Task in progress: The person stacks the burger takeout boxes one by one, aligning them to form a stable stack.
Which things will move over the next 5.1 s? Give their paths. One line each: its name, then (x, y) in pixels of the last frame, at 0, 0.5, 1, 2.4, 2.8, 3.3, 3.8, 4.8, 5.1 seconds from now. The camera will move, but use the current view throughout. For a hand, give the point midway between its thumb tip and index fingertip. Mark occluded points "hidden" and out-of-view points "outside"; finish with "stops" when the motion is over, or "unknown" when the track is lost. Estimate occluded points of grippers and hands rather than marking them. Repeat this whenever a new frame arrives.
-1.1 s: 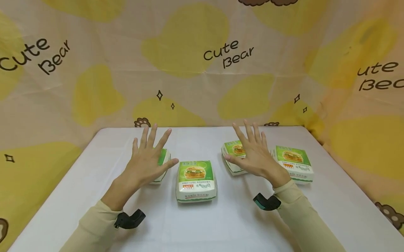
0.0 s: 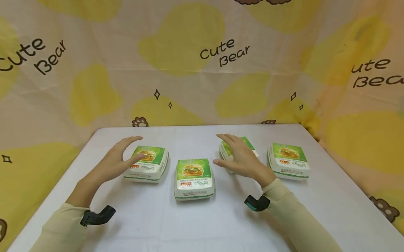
green and white burger box: (147, 164) (147, 164) (152, 157) (159, 155) stops
green and white burger box: (194, 178) (194, 178) (194, 178) (194, 179) (194, 179) (193, 179) (193, 175) (196, 156) (192, 149)
left hand: (141, 147) (136, 157) (146, 155) stops
right hand: (213, 148) (212, 150) (212, 151) (197, 173) (198, 178) (198, 179) (198, 172) (204, 155) (200, 148)

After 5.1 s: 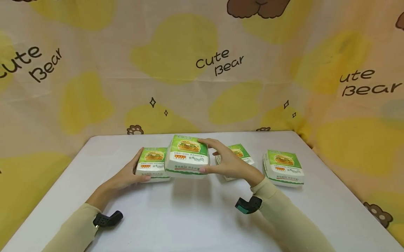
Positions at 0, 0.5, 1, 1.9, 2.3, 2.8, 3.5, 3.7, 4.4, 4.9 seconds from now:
green and white burger box: (153, 164) (154, 164) (156, 166) (156, 171) stops
green and white burger box: (187, 156) (184, 152) (180, 147) (161, 149) (154, 150) stops
left hand: (143, 162) (144, 162) (145, 162) (148, 164) (150, 169) (149, 169) (150, 171) (145, 168) (117, 156) (111, 128)
right hand: (196, 155) (191, 150) (187, 145) (168, 145) (160, 147) (162, 146) (176, 143) (184, 144) (201, 145) (206, 146)

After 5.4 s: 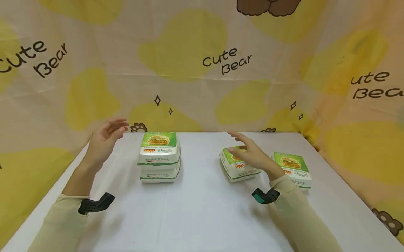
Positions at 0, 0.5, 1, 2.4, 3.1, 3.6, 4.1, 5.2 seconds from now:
green and white burger box: (240, 163) (240, 163) (240, 163) (229, 165) (229, 165) (225, 149) (218, 135) (192, 125)
left hand: (123, 124) (137, 132) (141, 140) unknown
right hand: (226, 141) (233, 142) (234, 147) (228, 158) (229, 162) (226, 146) (220, 133) (192, 122)

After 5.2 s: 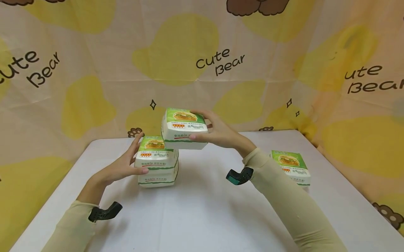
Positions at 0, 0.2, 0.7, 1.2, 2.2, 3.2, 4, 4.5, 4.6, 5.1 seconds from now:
green and white burger box: (185, 128) (180, 128) (171, 130) (164, 131) (150, 140) (151, 140) (152, 140) stops
left hand: (143, 151) (144, 151) (144, 151) (145, 152) (148, 159) (147, 161) (147, 160) (144, 159) (143, 158) (135, 154)
right hand: (187, 125) (183, 125) (174, 126) (166, 126) (151, 136) (154, 137) (154, 135) (156, 133) (156, 133) (167, 130)

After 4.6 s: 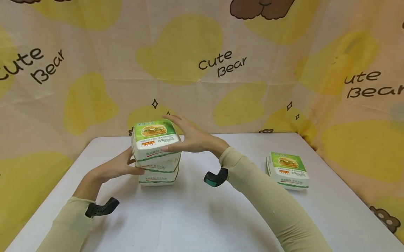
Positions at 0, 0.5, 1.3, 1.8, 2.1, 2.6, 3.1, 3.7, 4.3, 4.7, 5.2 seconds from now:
green and white burger box: (288, 171) (288, 171) (288, 171) (288, 171) (288, 171) (288, 171) (288, 171) (288, 171) (281, 167) (272, 163) (266, 161)
left hand: (144, 156) (136, 153) (130, 144) (122, 134) (120, 131) (119, 128) (122, 127) (118, 125) (117, 123) (125, 126) (131, 130)
right hand: (159, 132) (169, 129) (199, 135) (219, 137) (229, 138) (249, 140) (261, 142) (279, 158) (277, 164) (269, 162) (264, 158)

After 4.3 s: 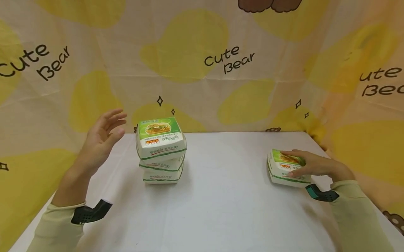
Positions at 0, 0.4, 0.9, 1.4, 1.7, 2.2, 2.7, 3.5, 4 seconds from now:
green and white burger box: (161, 138) (161, 138) (161, 138) (161, 138) (161, 138) (161, 138) (161, 138) (167, 141) (187, 155)
green and white burger box: (288, 168) (279, 164) (274, 162) (270, 161) (271, 161) (269, 162) (268, 162) stops
left hand: (121, 120) (129, 124) (135, 128) (139, 132) (141, 135) (145, 137) (147, 140) (147, 141) (155, 146)
right hand: (284, 164) (275, 162) (271, 158) (268, 159) (267, 159) (267, 159) (266, 159) (266, 155) (265, 155)

